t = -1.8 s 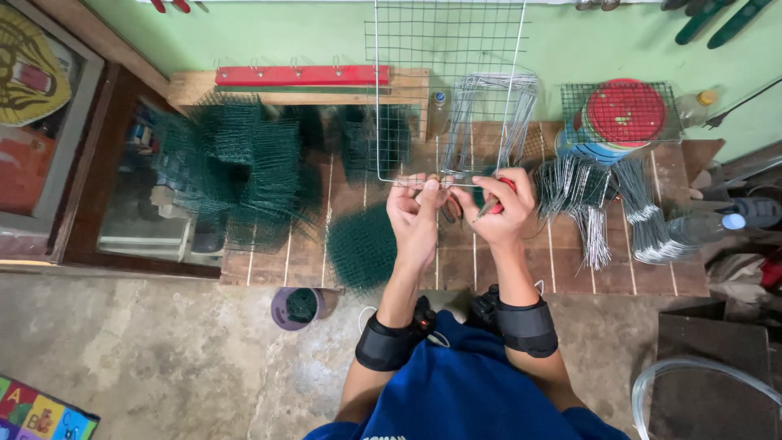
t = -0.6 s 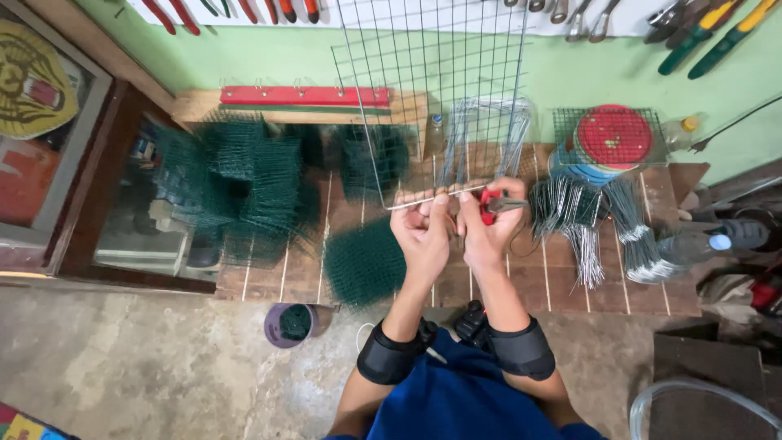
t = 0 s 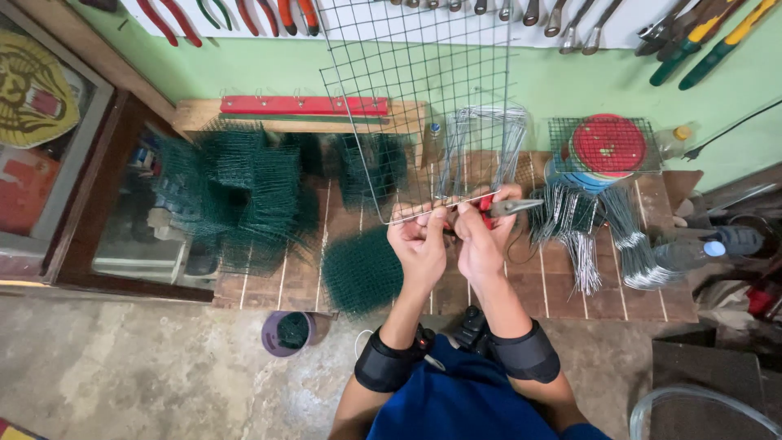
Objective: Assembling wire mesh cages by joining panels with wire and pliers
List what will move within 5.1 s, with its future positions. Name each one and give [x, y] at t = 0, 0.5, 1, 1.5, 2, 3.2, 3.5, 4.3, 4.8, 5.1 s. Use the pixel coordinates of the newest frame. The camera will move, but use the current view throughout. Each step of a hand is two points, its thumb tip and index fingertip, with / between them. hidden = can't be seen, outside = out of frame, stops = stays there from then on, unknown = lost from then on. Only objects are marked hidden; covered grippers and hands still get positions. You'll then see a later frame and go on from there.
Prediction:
green wire mesh panel with silver frame: [425, 93] [441, 101] [438, 88] [421, 100] [418, 109] [460, 101] [459, 105] [464, 87] [391, 84] [387, 95]
red-handled needle-nose pliers: [501, 208] [499, 193] [499, 206] [496, 198] [500, 197] [510, 203] [510, 206] [499, 210] [467, 207] [450, 216]
left hand: [440, 210]/[429, 212] [448, 211]/[442, 212] [438, 206]/[427, 208] [439, 207]/[428, 207] [441, 210]/[430, 209] [430, 210]/[426, 183] [434, 214]/[422, 178] [430, 208]/[424, 200] [419, 205]/[414, 184] [431, 211]/[424, 190]
right hand: [463, 203]/[494, 199] [470, 202]/[495, 187] [464, 206]/[495, 181] [461, 205]/[493, 180] [466, 204]/[483, 180] [488, 198]/[496, 184] [486, 202]/[493, 188] [478, 201]/[489, 194] [469, 219]/[459, 202] [449, 220]/[447, 213]

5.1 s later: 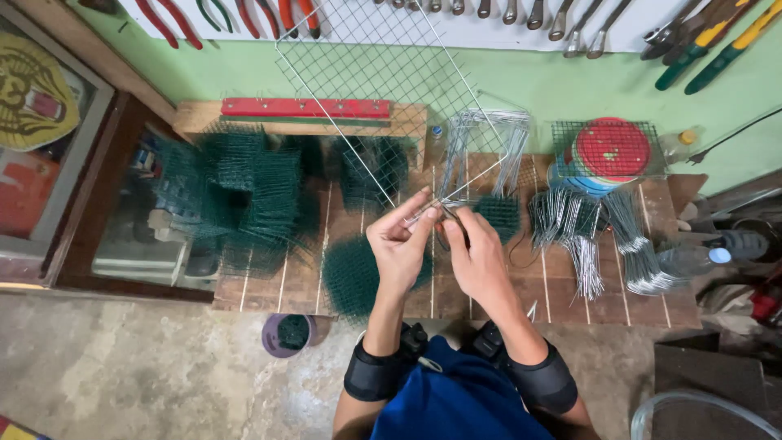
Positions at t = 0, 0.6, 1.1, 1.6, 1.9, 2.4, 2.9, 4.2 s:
green wire mesh panel with silver frame: [391, 95] [365, 102] [369, 101] [354, 108] [367, 113] [359, 104] [427, 115] [473, 101]
red-handled needle-nose pliers: [452, 218] [444, 217] [444, 218] [443, 216] [441, 213] [445, 214] [446, 212] [539, 209]
left hand: [432, 212]/[426, 191] [428, 217]/[426, 203] [428, 217]/[425, 201] [430, 218]/[428, 208] [427, 215]/[427, 207] [432, 218]/[430, 206] [428, 213]/[432, 201] [440, 208]/[427, 180]
right hand: [450, 222]/[448, 214] [443, 219]/[443, 218] [442, 221]/[443, 222] [443, 223]/[445, 232] [442, 221]/[437, 217] [446, 219]/[446, 215] [446, 215]/[444, 224] [518, 203]/[508, 206]

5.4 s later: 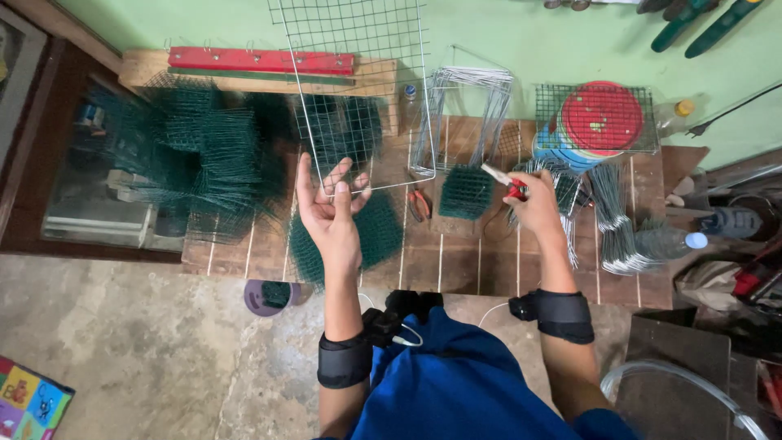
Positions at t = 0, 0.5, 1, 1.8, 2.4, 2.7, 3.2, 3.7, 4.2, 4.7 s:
green wire mesh panel with silver frame: [358, 83] [358, 79] [373, 75] [439, 100] [507, 110] [507, 114] [512, 131] [518, 125] [504, 120] [504, 119]
red-handled needle-nose pliers: [511, 183] [473, 181] [468, 183] [459, 190] [449, 198] stops
left hand: [342, 183]/[304, 155] [337, 182]/[301, 155] [346, 177]/[312, 148] [363, 185]/[340, 143] [402, 196]/[394, 152] [406, 199]/[398, 161] [402, 185]/[398, 173] [396, 189]/[395, 177] [397, 189]/[395, 167] [407, 187]/[397, 155]
right hand: [506, 197]/[512, 173] [475, 195]/[490, 182] [473, 195]/[478, 178] [463, 176]/[460, 142] [465, 164]/[483, 158] [466, 169]/[480, 164] [453, 178]/[477, 182] [445, 177]/[466, 176] [447, 172]/[464, 167] [452, 168]/[470, 161]

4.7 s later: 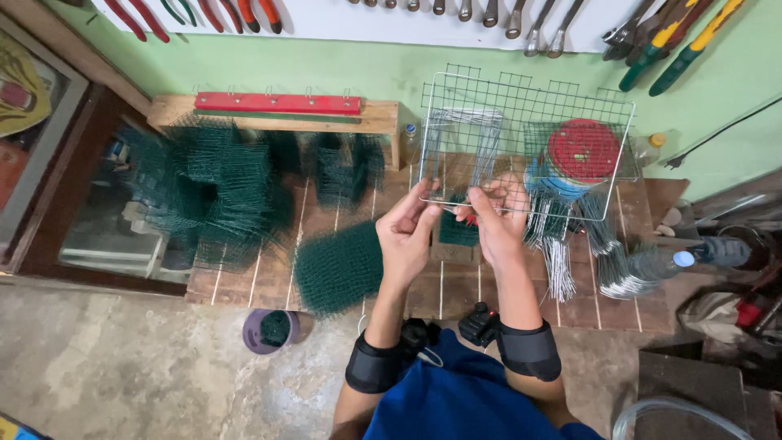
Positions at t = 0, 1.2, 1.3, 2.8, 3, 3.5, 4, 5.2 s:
green wire mesh panel with silver frame: [523, 147] [520, 142] [521, 143] [517, 141] [516, 141] [496, 138] [488, 144] [479, 145]
left hand: [435, 208]/[425, 179] [450, 219]/[440, 183] [449, 220]/[440, 185] [433, 205]/[432, 178] [428, 202]/[426, 177] [426, 218]/[419, 180] [416, 212]/[415, 179] [405, 201]/[401, 178]
right hand: [475, 192]/[491, 185] [475, 193]/[487, 187] [476, 194]/[488, 189] [487, 195]/[490, 170] [482, 195]/[486, 171] [467, 192]/[473, 166] [462, 199]/[467, 175] [447, 197]/[452, 173]

